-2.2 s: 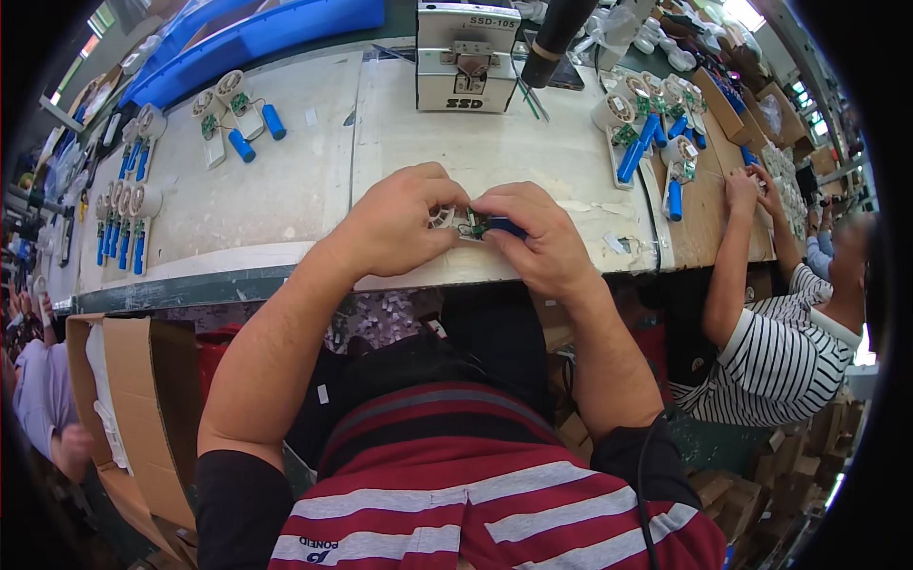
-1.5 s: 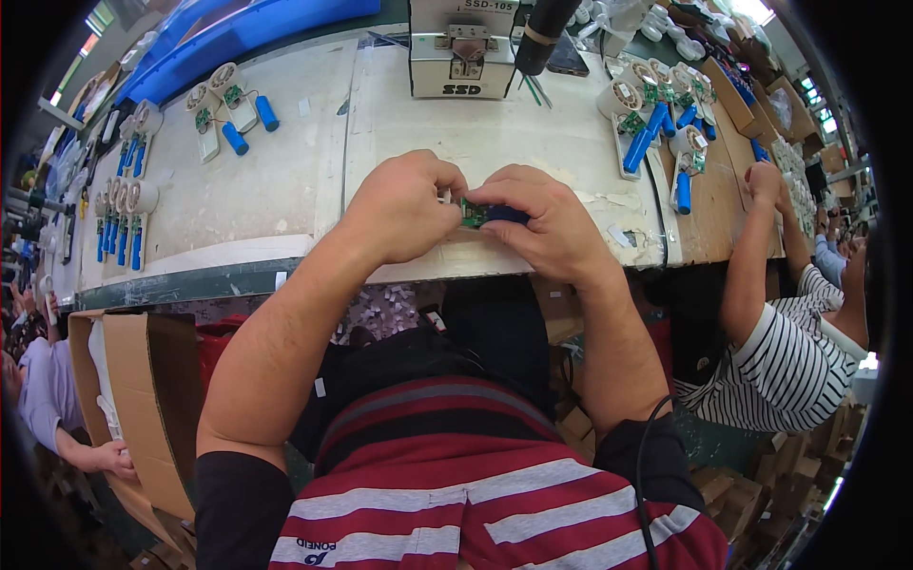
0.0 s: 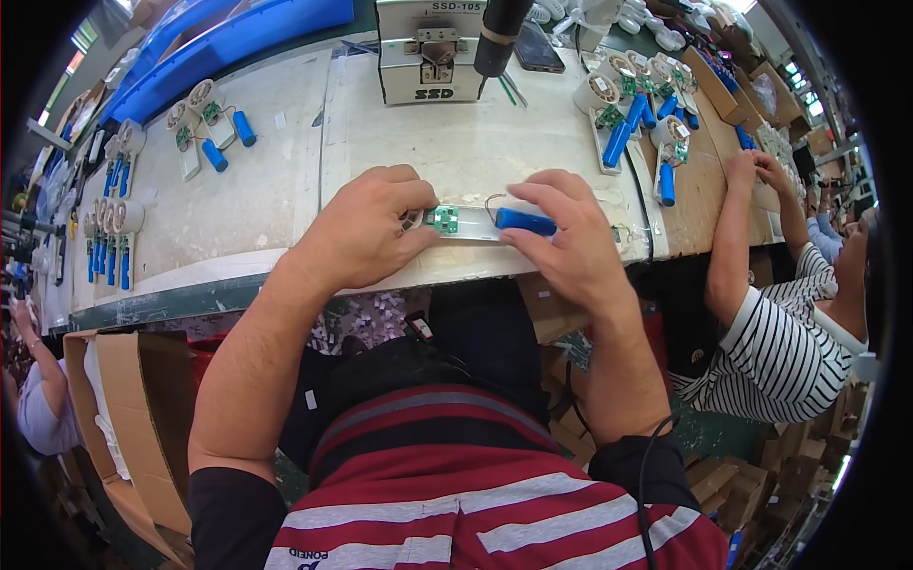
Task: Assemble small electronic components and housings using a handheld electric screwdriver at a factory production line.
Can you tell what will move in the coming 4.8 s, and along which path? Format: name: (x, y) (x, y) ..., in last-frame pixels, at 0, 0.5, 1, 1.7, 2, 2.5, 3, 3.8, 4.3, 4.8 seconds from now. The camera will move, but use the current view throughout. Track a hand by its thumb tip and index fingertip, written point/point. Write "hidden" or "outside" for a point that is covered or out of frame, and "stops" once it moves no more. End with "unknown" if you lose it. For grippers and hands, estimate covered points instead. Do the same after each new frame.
white fan housing with green circuit board: (439, 221) (438, 222) (446, 217) (442, 222) (418, 221) (418, 221) (400, 205) (407, 194) (396, 185) (382, 179)
blue cylindrical battery: (525, 222) (525, 218) (586, 197) (532, 274) (520, 273) (486, 285) (478, 281) (466, 276) (457, 277) (458, 270)
left hand: (428, 235)/(427, 211) (423, 238)/(425, 214) (409, 239)/(419, 220) (417, 260)/(424, 242) (419, 278)/(418, 271) (416, 268)/(413, 249) (403, 220)/(419, 227) (404, 217)/(413, 217) (381, 217)/(391, 214) (386, 210)/(375, 209)
right hand: (509, 231)/(515, 201) (507, 241)/(513, 202) (576, 197)/(582, 178) (522, 213)/(516, 218) (505, 217)/(497, 219) (460, 231)/(452, 229) (447, 226)/(440, 228) (442, 217)/(429, 219) (444, 212)/(430, 217) (451, 206)/(440, 214)

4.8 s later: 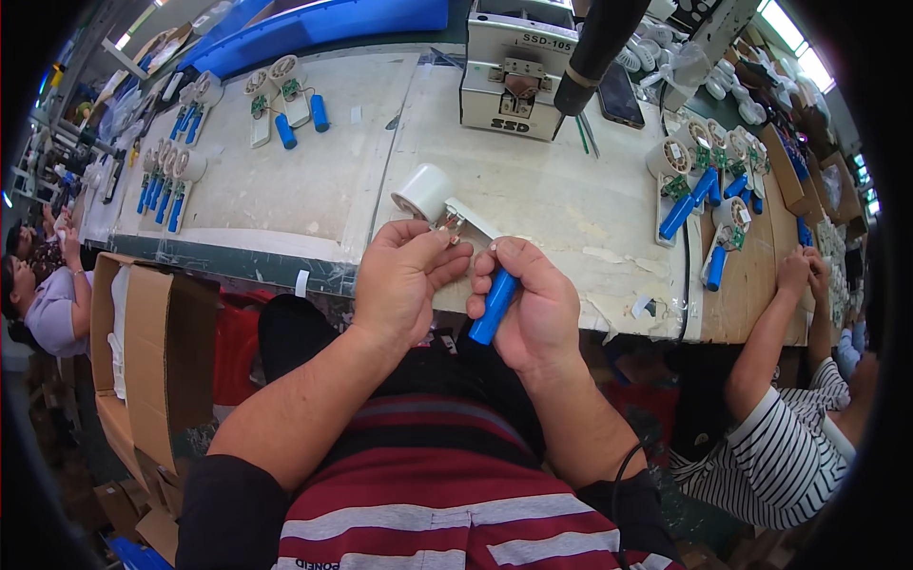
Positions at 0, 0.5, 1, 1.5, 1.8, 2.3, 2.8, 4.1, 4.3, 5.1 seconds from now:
white fan housing with green circuit board: (442, 204) (432, 204) (421, 202) (418, 201) (419, 201) (419, 202) (419, 203) (459, 215) (472, 221) (455, 220)
blue cylindrical battery: (494, 306) hidden hidden hidden hidden hidden hidden (549, 268) (551, 258) (557, 216)
left hand: (441, 230)/(430, 224) (438, 233)/(429, 224) (444, 231)/(434, 222) (447, 232)/(437, 222) (448, 233)/(439, 223) (450, 235)/(439, 223) (452, 236)/(439, 222) (445, 226)/(462, 187) (438, 223)/(459, 187) (457, 227)/(475, 199)
right hand: (503, 243)/(490, 248) (465, 241)/(459, 245) (470, 236)/(464, 245) stops

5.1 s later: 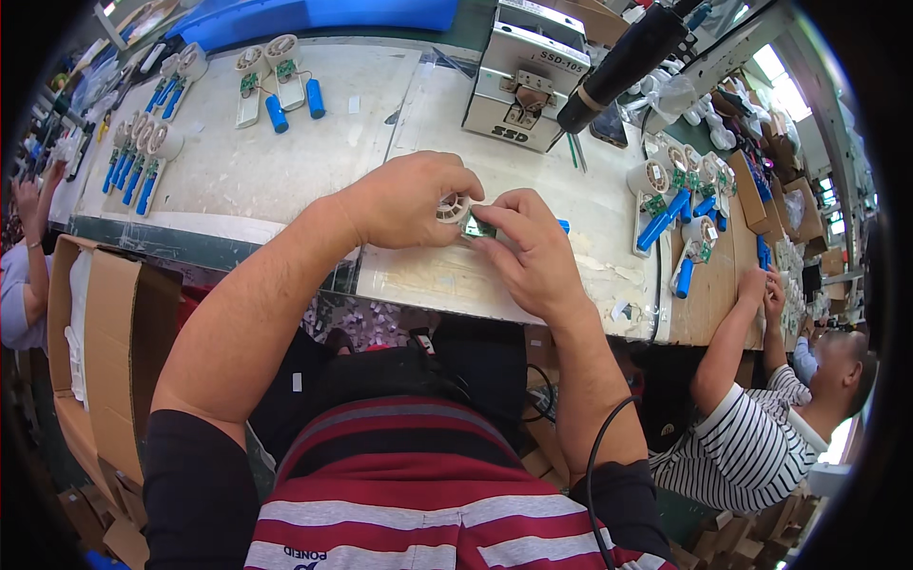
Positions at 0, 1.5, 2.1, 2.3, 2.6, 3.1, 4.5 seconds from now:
white fan housing with green circuit board: (468, 221) (470, 223) (463, 226) (460, 227) (455, 226) (455, 228) (456, 235)
left hand: (452, 228)/(471, 201) (458, 233)/(464, 214) (446, 231)/(456, 216) (443, 236)/(454, 218) (444, 239)/(455, 218) (444, 243)/(457, 208) (442, 249)/(456, 223)
right hand: (485, 243)/(481, 212) (475, 239)/(491, 230) (464, 243)/(482, 235) (461, 246)/(479, 235) (464, 251)/(469, 233) (477, 258)/(469, 231) (468, 261)/(469, 237)

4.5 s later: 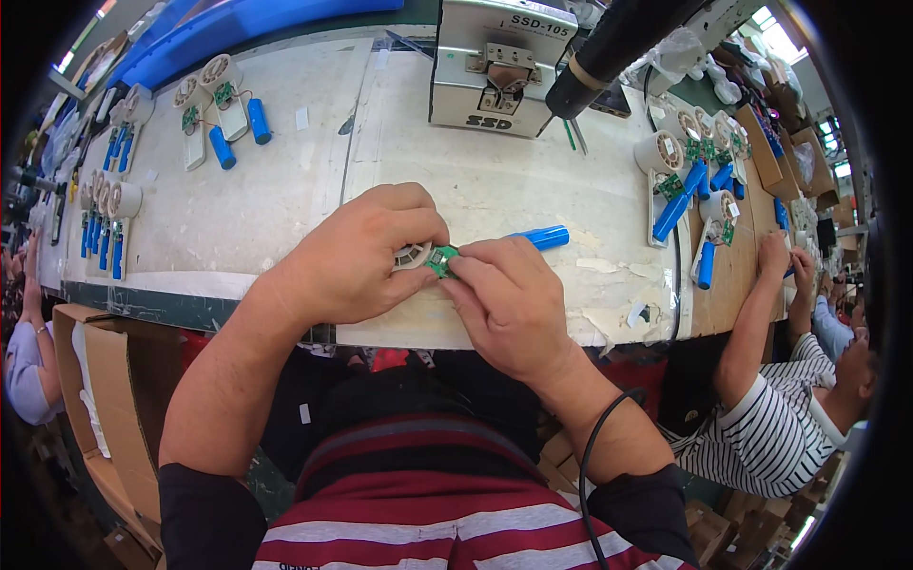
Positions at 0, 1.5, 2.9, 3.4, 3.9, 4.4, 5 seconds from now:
white fan housing with green circuit board: (435, 259) (433, 257) (452, 265) (454, 254) stops
black electric screwdriver: (616, 43) (616, 43) (616, 43) outside outside outside (646, 29)
right hand: (453, 288)/(450, 262) (452, 278)/(439, 260) (540, 164)/(603, 128) outside outside outside (547, 35)/outside

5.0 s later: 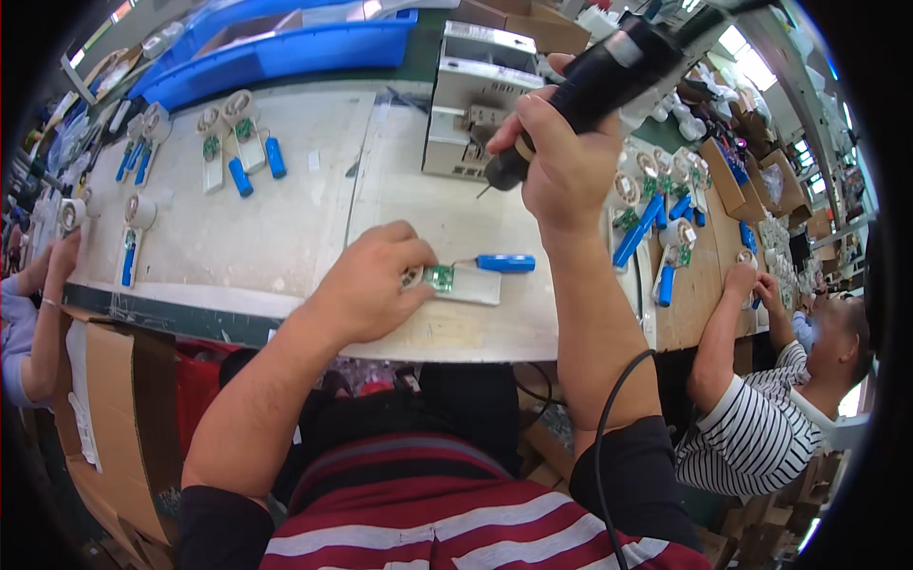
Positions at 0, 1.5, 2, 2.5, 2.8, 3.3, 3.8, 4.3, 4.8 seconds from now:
white fan housing with green circuit board: (444, 281) (446, 282) (446, 280) (444, 280) (444, 281) (446, 280) (432, 281) (428, 278) (419, 298)
black electric screwdriver: (592, 93) (591, 46) (567, 39) (531, 30) (541, 29) (578, 182) (516, 217) (529, 207) (653, 148)
left hand: (423, 290)/(428, 268) (426, 291)/(429, 271) (426, 292)/(431, 269) (425, 290)/(430, 268) (425, 290)/(429, 267) (424, 293)/(432, 262) (427, 294)/(434, 262) (421, 292)/(435, 257) (381, 284)/(401, 248)
right hand: (519, 102)/(546, 61) (535, 40)/(563, 12) (515, 42)/(538, 20) (493, 31)/(513, 11) (494, 40)/(517, 24) (499, 186)/(536, 120) (459, 220)/(493, 149) (457, 210)/(498, 132) (558, 192)/(576, 169)

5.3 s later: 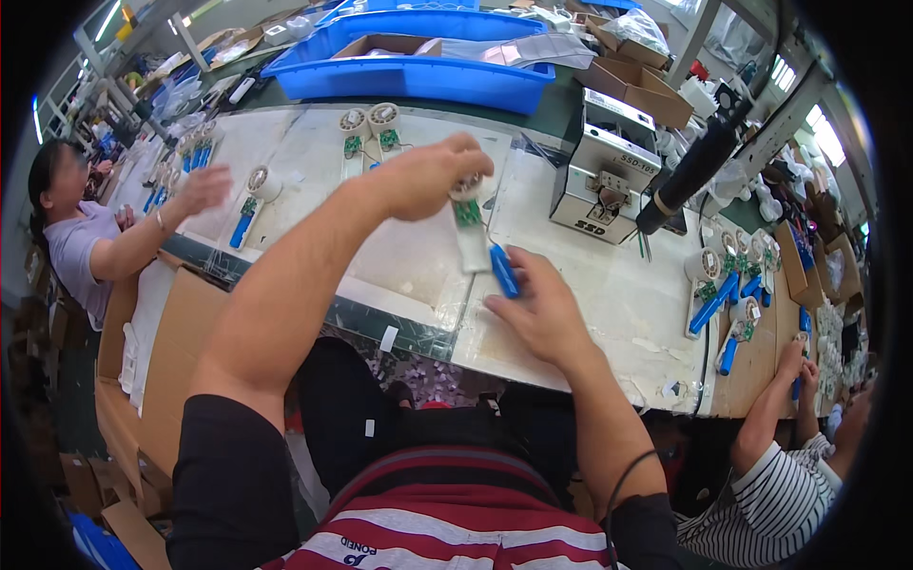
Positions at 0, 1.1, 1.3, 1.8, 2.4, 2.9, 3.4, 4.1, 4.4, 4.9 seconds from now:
white fan housing with green circuit board: (468, 217) (429, 138) stops
blue cylindrical battery: (504, 271) (431, 186) stops
white fan housing with green circuit board: (702, 288) (702, 288) (702, 288) (702, 288) (702, 288) (702, 288) (702, 288) (558, 317) (540, 313) (544, 309)
blue cylindrical battery: (703, 316) (703, 316) (703, 316) (703, 316) (703, 316) (703, 316) (703, 312) (594, 331) (594, 315) hidden
left hand: (451, 187)/(483, 174) (397, 166)/(382, 132) (398, 156)/(397, 120) (421, 231)/(408, 194) (504, 282)/(503, 260) (556, 266)/(553, 261) (579, 95)/(563, 98) (541, 332)/(567, 302) (515, 324)/(533, 299) (526, 326)/(537, 300)
right hand: (497, 299)/(510, 256) (422, 257)/(427, 214) (425, 254)/(428, 215) (457, 271)/(461, 260) (626, 311)/(625, 310) (654, 337)/(652, 335) (682, 320)/(699, 315) (581, 347)/(586, 300) (585, 320)/(584, 294) (548, 326)/(564, 296)

